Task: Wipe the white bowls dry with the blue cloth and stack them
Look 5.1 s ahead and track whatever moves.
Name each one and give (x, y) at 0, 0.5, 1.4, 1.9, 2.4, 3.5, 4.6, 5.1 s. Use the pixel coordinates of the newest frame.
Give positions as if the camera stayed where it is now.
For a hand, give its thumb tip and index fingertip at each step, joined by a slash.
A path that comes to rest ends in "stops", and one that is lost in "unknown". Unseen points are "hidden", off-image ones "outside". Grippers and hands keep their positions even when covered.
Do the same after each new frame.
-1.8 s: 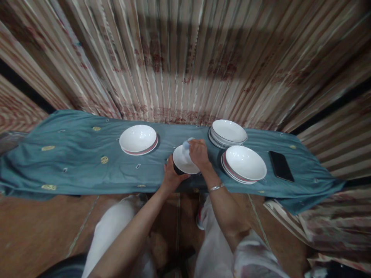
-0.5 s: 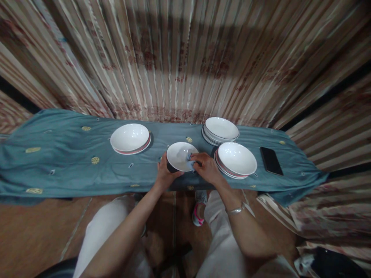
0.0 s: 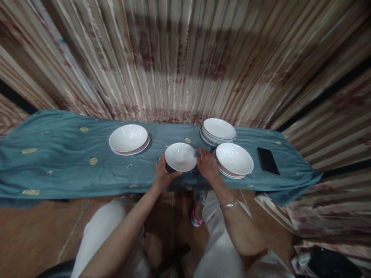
blue cloth: (197, 155) (198, 169) (243, 171) (266, 176) (263, 179) (254, 179) (152, 157) (145, 156)
white bowl: (181, 157) (180, 157) (212, 145) (236, 154) (236, 156) (233, 156) (236, 159) (236, 159)
left hand: (180, 172)/(168, 152) (180, 172)/(169, 151) (210, 165)/(194, 136) (234, 170)/(225, 146) (233, 172)/(224, 149) (233, 173)/(216, 144) (123, 148)/(103, 144) unknown
right hand: (201, 157)/(198, 149) (195, 157)/(192, 160) (236, 157)/(227, 145) (259, 163)/(251, 158) (256, 166)/(248, 159) (248, 165)/(246, 158) (146, 146)/(150, 137) (140, 145)/(142, 135)

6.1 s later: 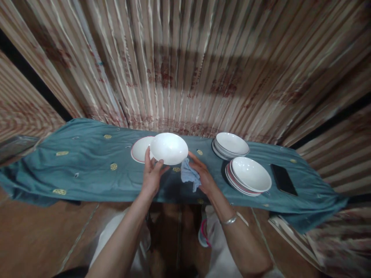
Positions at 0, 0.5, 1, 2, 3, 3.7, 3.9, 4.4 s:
blue cloth: (190, 174) (205, 163) (192, 163) (181, 156) (191, 176) (189, 162) (185, 161) (179, 164)
white bowl with red flowers: (169, 148) (186, 164) (189, 167) (191, 167) stops
left hand: (164, 160)/(148, 146) (178, 170)/(171, 157) (182, 169)/(176, 159) stops
right hand: (188, 163)/(186, 153) (206, 160)/(205, 156) (198, 166)/(196, 165) (184, 159)/(181, 155) (193, 178)/(190, 180) (193, 164)/(190, 163) (190, 163)/(186, 157) (182, 167)/(176, 160)

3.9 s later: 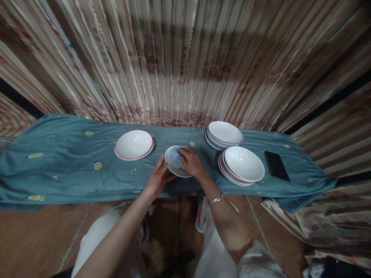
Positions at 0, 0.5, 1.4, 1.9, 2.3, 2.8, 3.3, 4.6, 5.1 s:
blue cloth: (176, 154) (169, 159) (183, 169) (187, 158) (183, 148) (176, 147) (169, 159) (177, 158) (169, 164)
right hand: (180, 157)/(176, 151) (172, 162)/(165, 155) (185, 172)/(182, 175) (190, 160)/(187, 161) (186, 154)/(181, 150) (175, 160)/(171, 150) (170, 166)/(164, 160) (180, 168)/(173, 160) (171, 170)/(163, 162)

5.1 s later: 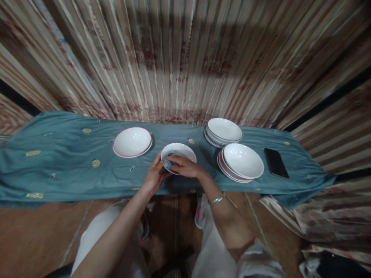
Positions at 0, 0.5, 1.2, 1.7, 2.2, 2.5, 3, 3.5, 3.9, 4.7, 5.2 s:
blue cloth: (168, 161) (175, 172) (194, 159) (194, 151) (191, 151) (192, 150) (194, 146) (171, 151) (170, 147) (179, 144) (179, 149)
white bowl with red flowers: (179, 159) (178, 159) (178, 159) (177, 159) (176, 159) (176, 158) (176, 153) (178, 153) (176, 157) (172, 158) (171, 161)
left hand: (166, 159)/(164, 151) (166, 160)/(163, 151) (171, 164)/(168, 153) (183, 176)/(188, 174) (183, 175)/(188, 173) (184, 174)/(188, 173) (176, 156)/(178, 158) (173, 157)/(171, 156) (172, 157)/(170, 158) (160, 154)/(163, 153) (158, 158)/(164, 153)
right hand: (170, 167)/(162, 159) (179, 175)/(174, 175) (194, 155)/(191, 156) (195, 151)/(191, 148) (193, 153)/(188, 150) (193, 152)/(188, 148) (196, 146)/(192, 140) (171, 162)/(167, 152) (172, 155)/(168, 146) (182, 143)/(177, 142) (182, 150)/(178, 147)

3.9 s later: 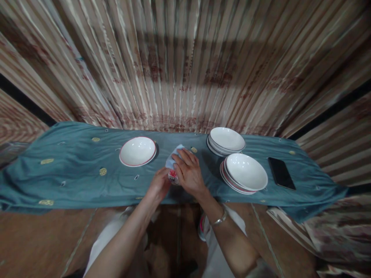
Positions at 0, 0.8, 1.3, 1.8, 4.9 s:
blue cloth: (174, 157) (183, 153) (183, 158) (185, 167) (167, 155)
left hand: (176, 167)/(174, 168) (165, 163)/(167, 162) (162, 167)/(168, 162) (163, 167)/(169, 161) unknown
right hand: (176, 165)/(172, 156) (186, 152)/(181, 151) (185, 159)/(181, 155) (181, 175)/(188, 162) (170, 154)/(169, 160)

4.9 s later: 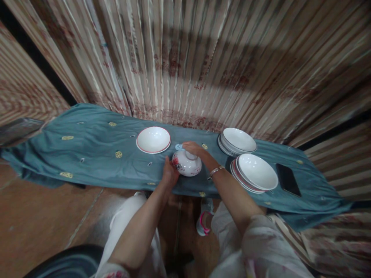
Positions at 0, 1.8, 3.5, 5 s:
blue cloth: (179, 147) (199, 162) (179, 159) (175, 149)
right hand: (182, 147)/(181, 152) (193, 169)/(199, 158) (178, 172)/(172, 165) (180, 150)/(179, 151)

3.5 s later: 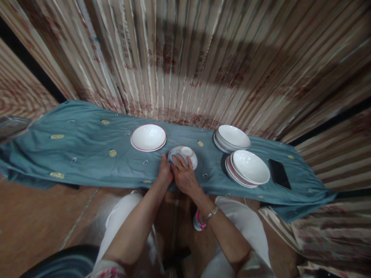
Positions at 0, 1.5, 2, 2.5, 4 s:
blue cloth: (174, 157) (170, 147) (178, 143) (189, 144) (193, 165)
right hand: (174, 170)/(168, 163) (176, 148)/(174, 149) (182, 145)/(180, 149) (192, 147)/(189, 153) (184, 177)/(192, 165)

